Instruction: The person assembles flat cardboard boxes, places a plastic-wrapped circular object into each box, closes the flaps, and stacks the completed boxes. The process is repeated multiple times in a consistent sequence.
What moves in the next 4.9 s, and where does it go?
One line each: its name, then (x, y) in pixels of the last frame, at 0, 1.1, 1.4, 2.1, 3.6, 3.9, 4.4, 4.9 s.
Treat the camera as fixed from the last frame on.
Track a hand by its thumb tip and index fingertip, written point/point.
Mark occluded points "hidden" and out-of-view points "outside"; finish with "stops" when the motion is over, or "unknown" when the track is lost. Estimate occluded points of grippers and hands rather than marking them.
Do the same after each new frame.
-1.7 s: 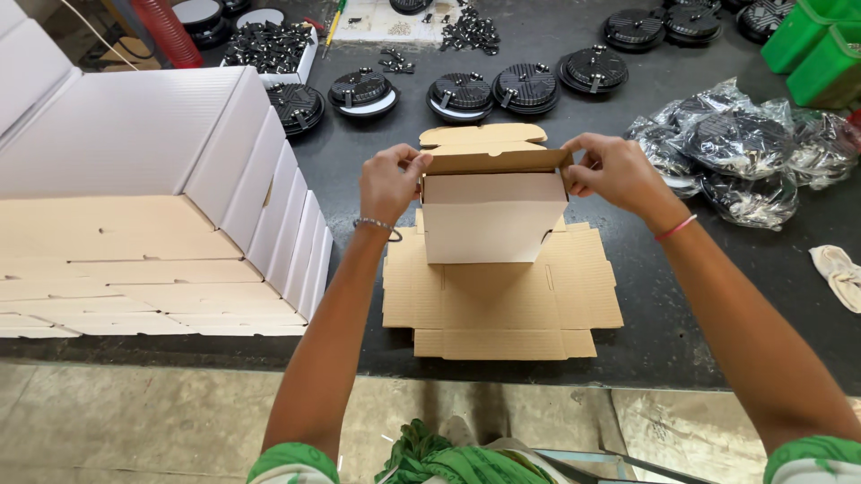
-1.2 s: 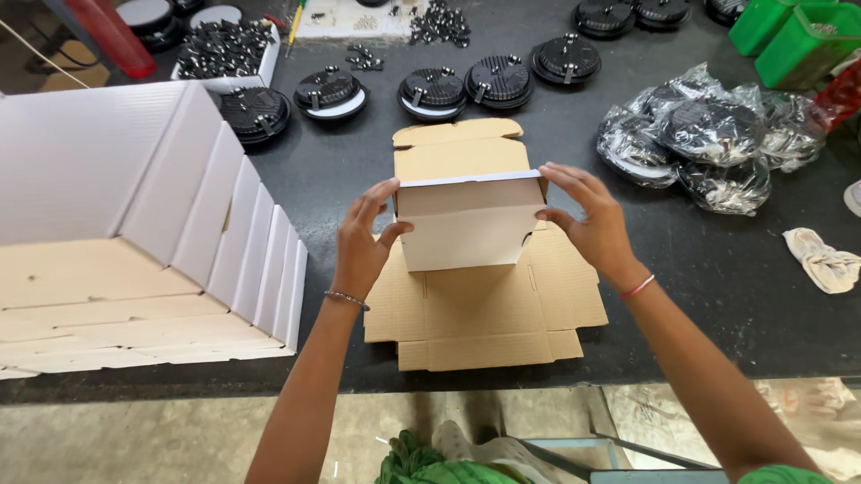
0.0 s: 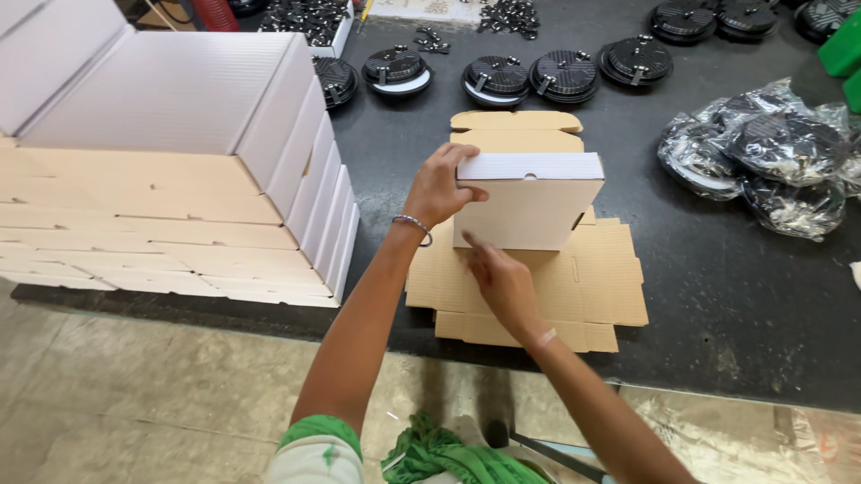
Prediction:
white cardboard box: (527, 199) (530, 197) (527, 197) (414, 87) (194, 69) stops
foldable cardboard box, white outside and brown inside: (531, 266) (531, 266) (531, 266) (531, 266) (512, 257) stops
left hand: (484, 196)/(475, 152) (486, 197)/(476, 151) (486, 198)/(476, 152) (225, 166)/(208, 104) (419, 302)/(393, 284) (412, 303)/(413, 295) (510, 321)/(487, 277) (462, 234)/(453, 234)
right hand: (476, 270)/(469, 247) (489, 235)/(465, 221) (450, 271)/(433, 266) (556, 39)/(526, 27) (617, 312)/(644, 306) (655, 320)/(643, 302) (536, 305)/(563, 272) (591, 249)/(577, 245)

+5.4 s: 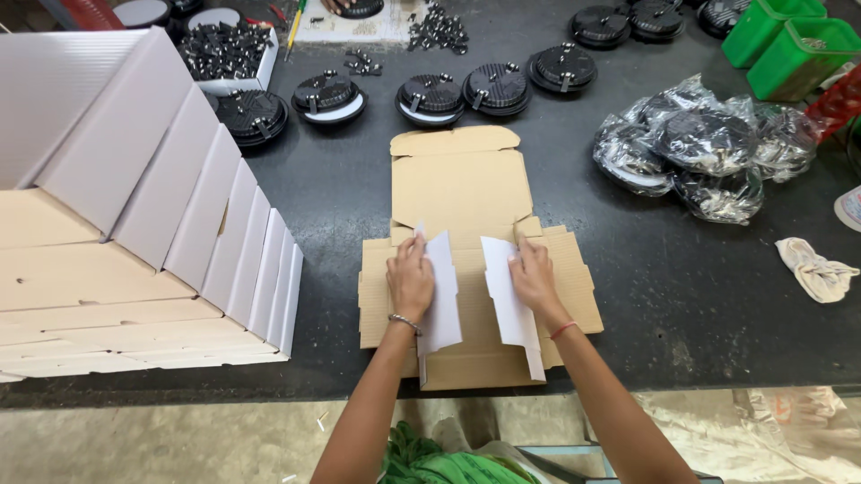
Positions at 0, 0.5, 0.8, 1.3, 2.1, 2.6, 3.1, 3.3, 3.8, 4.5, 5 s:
foldable cardboard box, white outside and brown inside: (471, 276) (471, 275) (471, 275) (472, 275) (471, 271) (475, 269) (480, 261) (483, 265) (485, 260) (465, 258) (464, 256)
left hand: (425, 260)/(419, 236) (423, 231)/(421, 241) (387, 229)/(405, 227) (447, 397)/(441, 376) (453, 357)/(432, 327) (392, 228)/(405, 222) (393, 232)/(418, 244) (406, 240)/(408, 239) (447, 266)/(420, 250) (411, 292)/(399, 272) (406, 301)/(390, 268)
right hand: (507, 251)/(518, 224) (515, 225)/(517, 235) (550, 216)/(524, 231) (519, 391)/(524, 379) (490, 374)/(478, 349) (505, 347)/(489, 339) (500, 358)/(479, 345) (497, 365)/(456, 340) (478, 356)/(475, 341) (465, 357)/(468, 351) (459, 355)/(465, 349)

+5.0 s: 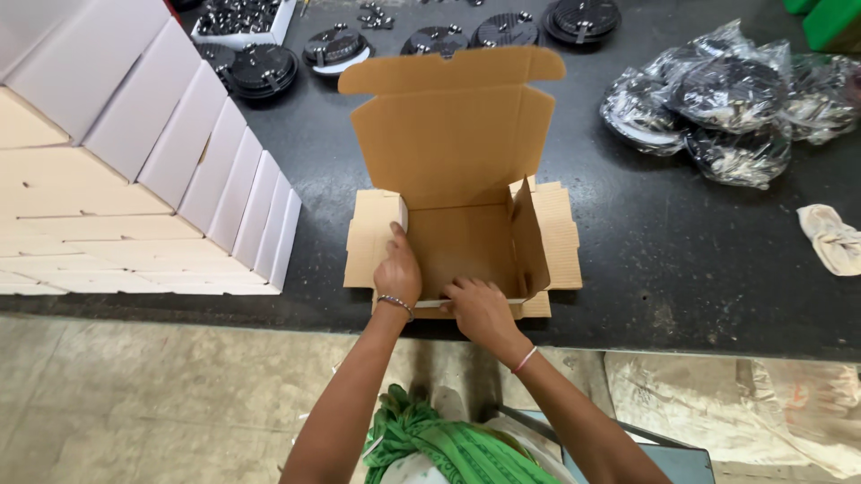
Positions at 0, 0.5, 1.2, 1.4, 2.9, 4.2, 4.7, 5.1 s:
foldable cardboard box, white outside and brown inside: (460, 212) (465, 215) (469, 217) (465, 221) (461, 214) (472, 250) (467, 262) (462, 194)
plastic-wrapped black circular object: (728, 93) (728, 93) (728, 93) (728, 93) (682, 202) (459, 299) hidden hidden
left hand: (403, 254)/(389, 221) (539, 292)/(520, 203) (491, 240)/(496, 214) (514, 240)/(539, 230) (338, 249)/(335, 234) (384, 226)/(402, 205) (418, 326)/(415, 274) (400, 188)/(375, 145)
right hand: (444, 305)/(450, 300) (581, 237)/(560, 238) (511, 267)/(534, 248) (518, 271)/(536, 264) (745, 199)/(742, 195) (553, 242)/(535, 224) (522, 328)/(521, 264) (541, 189)/(544, 167)

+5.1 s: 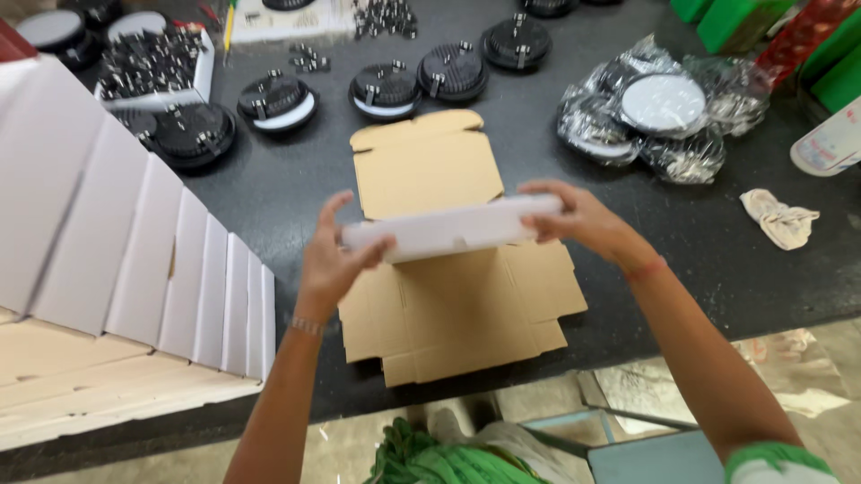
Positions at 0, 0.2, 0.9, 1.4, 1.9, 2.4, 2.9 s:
foldable cardboard box, white outside and brown inside: (451, 237) (444, 212) (445, 200) (449, 198) (446, 207) (458, 200) (423, 197)
left hand: (388, 243)/(349, 200) (385, 186)/(369, 175) (376, 146)/(373, 159) (379, 147)/(376, 158) (375, 191)/(372, 175) (461, 175)/(453, 131) (385, 202)/(363, 157)
right hand: (529, 219)/(523, 195) (509, 169)/(518, 145) (518, 142)/(514, 132) (519, 143)/(513, 132) (515, 180)/(512, 156) (488, 198)/(488, 193) (498, 213)/(485, 207)

